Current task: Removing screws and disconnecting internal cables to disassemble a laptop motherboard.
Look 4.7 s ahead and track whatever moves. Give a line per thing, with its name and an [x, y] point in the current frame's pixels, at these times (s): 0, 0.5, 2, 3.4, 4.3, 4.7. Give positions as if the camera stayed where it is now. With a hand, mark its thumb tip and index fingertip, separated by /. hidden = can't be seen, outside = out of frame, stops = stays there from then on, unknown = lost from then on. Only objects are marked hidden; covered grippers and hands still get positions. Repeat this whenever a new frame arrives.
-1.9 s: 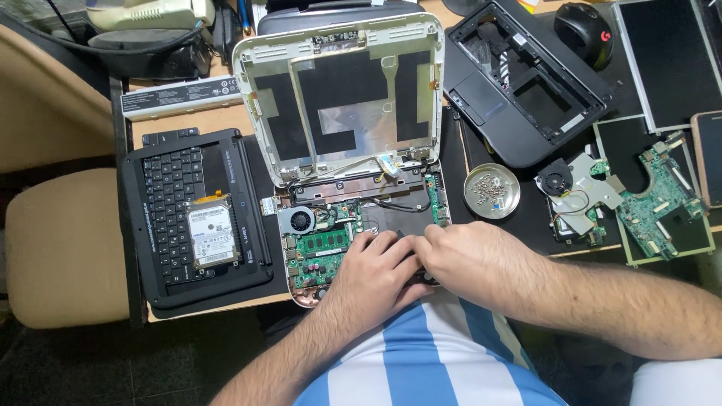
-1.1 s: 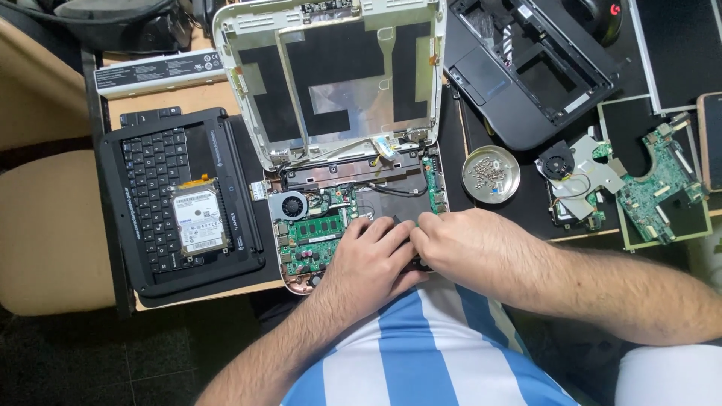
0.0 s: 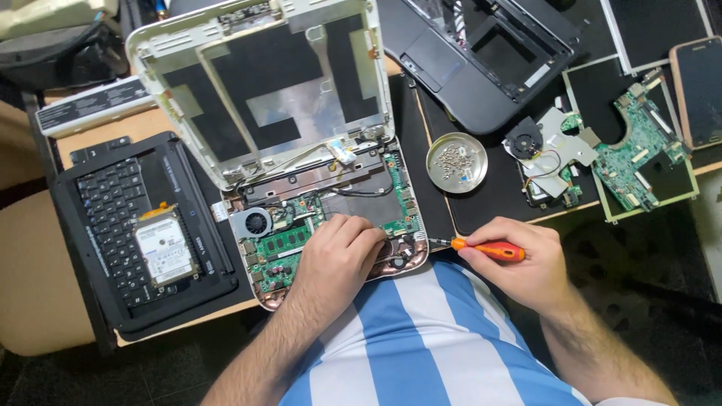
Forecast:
orange-handled screwdriver: [478, 247] [499, 220] [498, 183] [456, 201] [454, 212] [449, 166]
left hand: [376, 240]/[378, 237] [381, 239]/[386, 229] [390, 242]/[385, 227] [394, 210]/[398, 206] [391, 213]/[396, 211] [380, 223]/[379, 189]
right hand: [464, 250]/[467, 242] [491, 219]/[489, 219] [482, 176]/[500, 175] [452, 197]/[468, 187] [443, 209]/[459, 199] [434, 160]/[459, 145]

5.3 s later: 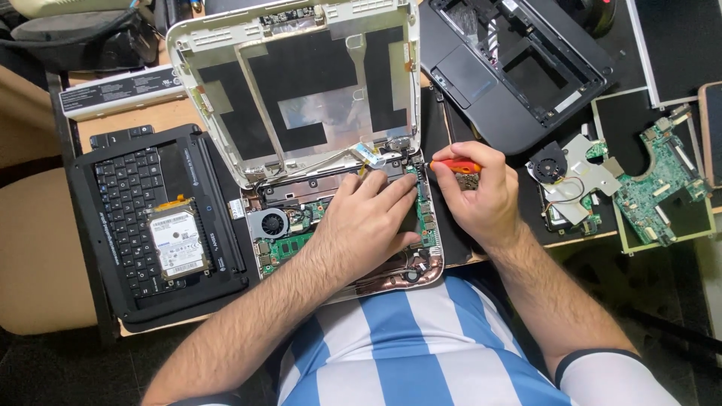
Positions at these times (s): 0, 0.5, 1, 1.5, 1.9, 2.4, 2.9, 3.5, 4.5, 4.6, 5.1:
orange-handled screwdriver: [449, 166] [443, 165] [431, 163] [419, 160] [421, 169] [419, 165] hidden hidden hidden hidden hidden
right hand: [434, 158]/[454, 146] [427, 159]/[441, 149] [416, 161]/[426, 167] [424, 161]/[444, 160] [419, 173]/[446, 168] [427, 164]/[440, 162] [417, 153]/[424, 151] [424, 163]/[431, 154] [419, 158]/[428, 152] [423, 157]/[434, 155] [431, 159]/[428, 153]

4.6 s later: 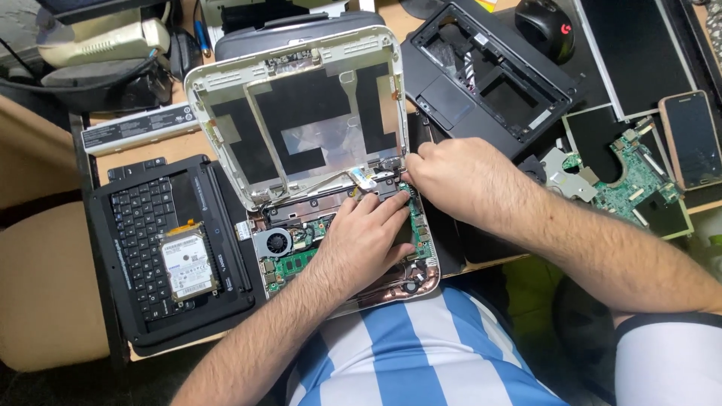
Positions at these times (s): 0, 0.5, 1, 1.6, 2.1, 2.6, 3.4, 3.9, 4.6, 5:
orange-handled screwdriver: hidden hidden hidden [436, 178] [472, 246] [461, 248] [456, 249] [457, 248] [454, 250] [449, 254]
left hand: [408, 248]/[405, 211] [406, 247]/[405, 211] [406, 248]/[404, 211] [400, 230]/[402, 203] [389, 268]/[387, 253] [395, 261]/[393, 259] [401, 254]/[400, 255] [402, 253]/[399, 246] [394, 253]/[396, 246] [402, 263]/[398, 259]
right hand: [417, 174]/[427, 172] [424, 175]/[421, 170] [422, 168]/[413, 170] [446, 183]/[445, 179] [457, 243]/[460, 245] [447, 243]/[452, 247] [440, 244]/[447, 248] [441, 243]/[448, 248] [441, 247]/[445, 249] [435, 253]/[440, 253]

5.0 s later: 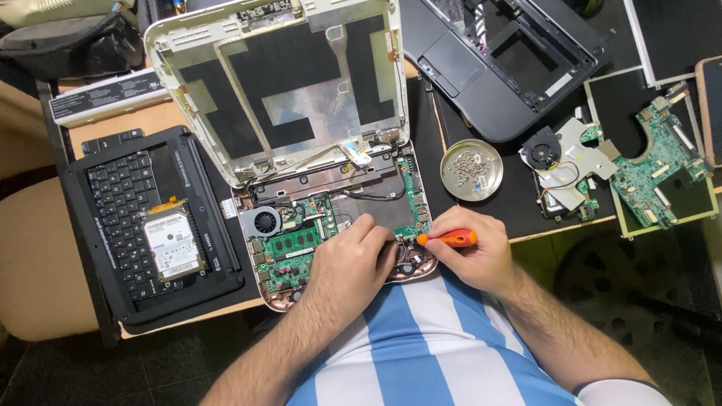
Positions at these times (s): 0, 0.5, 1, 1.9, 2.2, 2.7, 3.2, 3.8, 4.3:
orange-handled screwdriver: [440, 239] [439, 242] [437, 244] [444, 240] [444, 240] [443, 240] [443, 240] [442, 240] [459, 232]
left hand: [391, 246]/[387, 243] [391, 245]/[387, 243] [392, 248]/[389, 245] [389, 246]/[389, 247] [386, 246]/[386, 246] [385, 245]/[385, 245] [384, 248]/[381, 249] [385, 241]/[384, 229] [386, 240]/[386, 228]
right hand: [425, 238]/[431, 238] [424, 241]/[428, 239] [424, 244]/[427, 242] [431, 237]/[436, 238] [430, 237]/[435, 238] [430, 239]/[434, 238] [428, 238]/[433, 239] [428, 238]/[432, 239] [447, 227]/[452, 229]

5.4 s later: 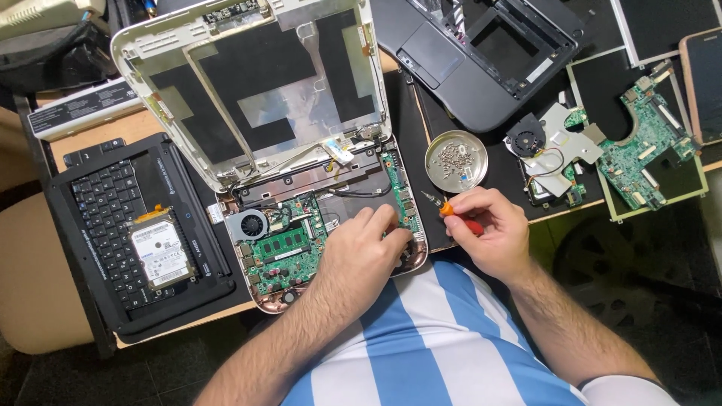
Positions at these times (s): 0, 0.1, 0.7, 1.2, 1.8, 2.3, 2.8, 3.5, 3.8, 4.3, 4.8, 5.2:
orange-handled screwdriver: [455, 212] [455, 212] [453, 215] [452, 215] [451, 216] [453, 215] [451, 216] [453, 216] [453, 215] [428, 255] [418, 249] [421, 255]
left hand: [396, 240]/[399, 238] [396, 241]/[396, 239] [390, 240]/[389, 235] [392, 240]/[388, 239] [397, 237]/[384, 232] [394, 231]/[387, 227] [390, 230]/[389, 230] [403, 231]/[392, 223] [382, 236]/[381, 229] [340, 276]/[337, 277] [356, 265]/[358, 265] [360, 262]/[362, 263]
right hand: [446, 216]/[455, 213] [447, 216]/[454, 213] [446, 216]/[455, 213] [446, 215]/[455, 213] [445, 216]/[454, 213] [446, 217]/[454, 212] [444, 217]/[453, 213] [445, 218]/[454, 213] [450, 217]/[457, 205] [420, 254]/[408, 248] [408, 256]/[403, 245] [416, 261]/[409, 249]

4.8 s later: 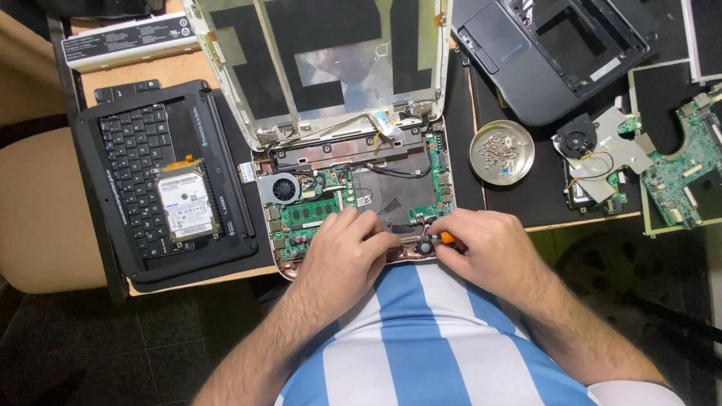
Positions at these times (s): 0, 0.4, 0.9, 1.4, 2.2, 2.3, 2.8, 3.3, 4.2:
orange-handled screwdriver: [448, 238] [450, 244] [455, 243] [469, 233] [472, 222] [471, 222] [470, 222] [470, 224] [478, 221]
left hand: [384, 246]/[387, 246] [388, 243]/[391, 244] [364, 257]/[376, 245] [343, 264]/[342, 251] [339, 249]/[336, 255] [338, 252]/[334, 254] [340, 249]/[335, 252] [337, 250]/[335, 253] [307, 258]/[300, 269]
right hand: [436, 243]/[433, 232] [444, 249]/[439, 237] [447, 250]/[440, 235] [446, 242]/[451, 231] [452, 223]/[454, 213] [452, 225]/[453, 215] [452, 225]/[451, 214] [450, 229]/[452, 219] [458, 221]/[453, 215]

